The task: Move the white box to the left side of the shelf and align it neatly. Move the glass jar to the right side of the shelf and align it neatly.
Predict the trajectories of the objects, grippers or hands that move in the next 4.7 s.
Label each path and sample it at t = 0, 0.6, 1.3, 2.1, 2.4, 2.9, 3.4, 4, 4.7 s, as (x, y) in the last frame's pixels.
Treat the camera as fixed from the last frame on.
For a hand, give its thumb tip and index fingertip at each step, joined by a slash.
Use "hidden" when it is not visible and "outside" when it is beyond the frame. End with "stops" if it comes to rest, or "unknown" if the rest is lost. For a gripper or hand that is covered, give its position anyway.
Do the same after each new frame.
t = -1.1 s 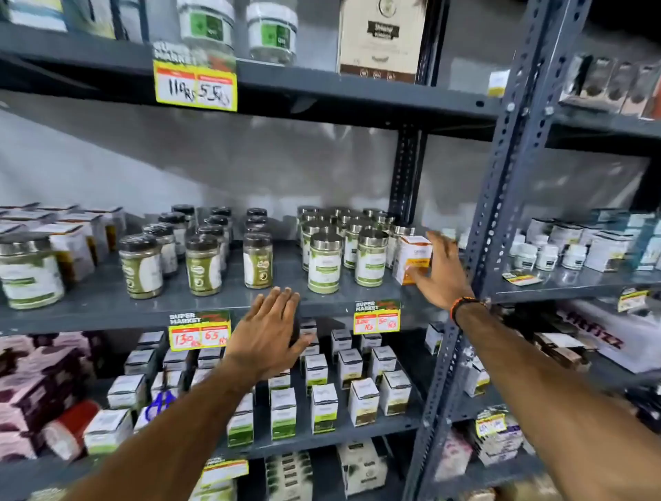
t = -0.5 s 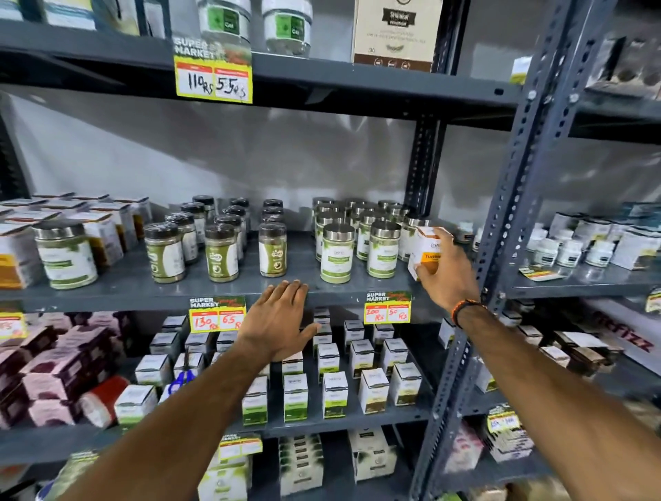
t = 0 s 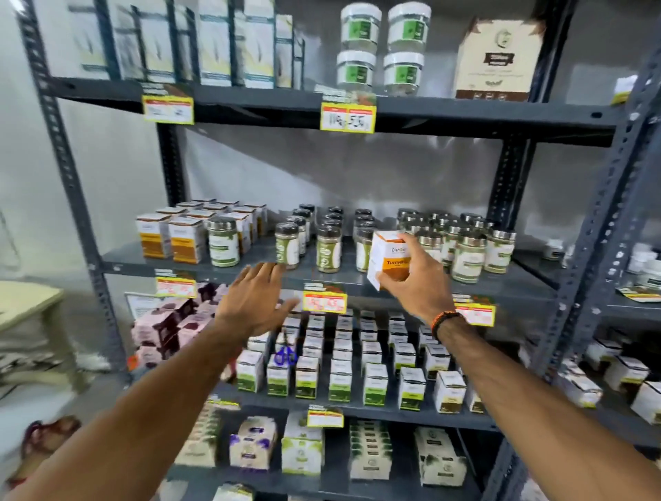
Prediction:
white and orange turmeric box: (389, 259) (247, 247) (252, 247) (247, 251) stops
glass jar with silver lid and green-white label: (223, 242) (223, 242) (223, 242) (216, 240) (208, 230) (364, 269) (529, 272) (510, 268) (505, 262)
left hand: (300, 297)/(282, 265) (134, 278)/(120, 250) (145, 275)/(138, 252) (143, 277)/(136, 250) (127, 280)/(122, 261) (280, 291)/(276, 272) (422, 299)/(401, 273) (417, 306)/(398, 275) (418, 304)/(396, 277)
right hand: (379, 274)/(401, 234) (222, 256)/(246, 222) (228, 252)/(254, 217) (196, 223)/(224, 221) (190, 213)/(219, 209) (352, 253)/(374, 240) (516, 258)/(543, 240) (497, 275)/(535, 255) (491, 285)/(508, 273)

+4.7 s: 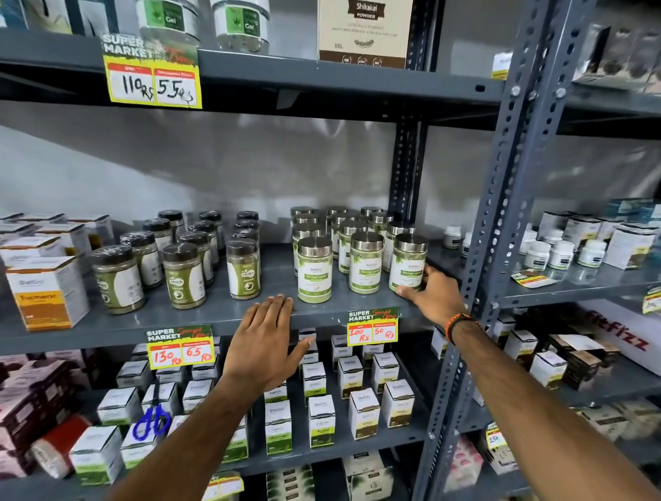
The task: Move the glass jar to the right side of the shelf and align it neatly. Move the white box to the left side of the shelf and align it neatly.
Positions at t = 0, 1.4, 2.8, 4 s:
white and orange turmeric box: (49, 293) (49, 293) (42, 292) (33, 285)
left hand: (310, 336)/(284, 301) (309, 342)/(286, 304) outside outside
right hand: (395, 292)/(412, 275) (414, 308)/(439, 288) outside/(18, 265) outside/(7, 303)

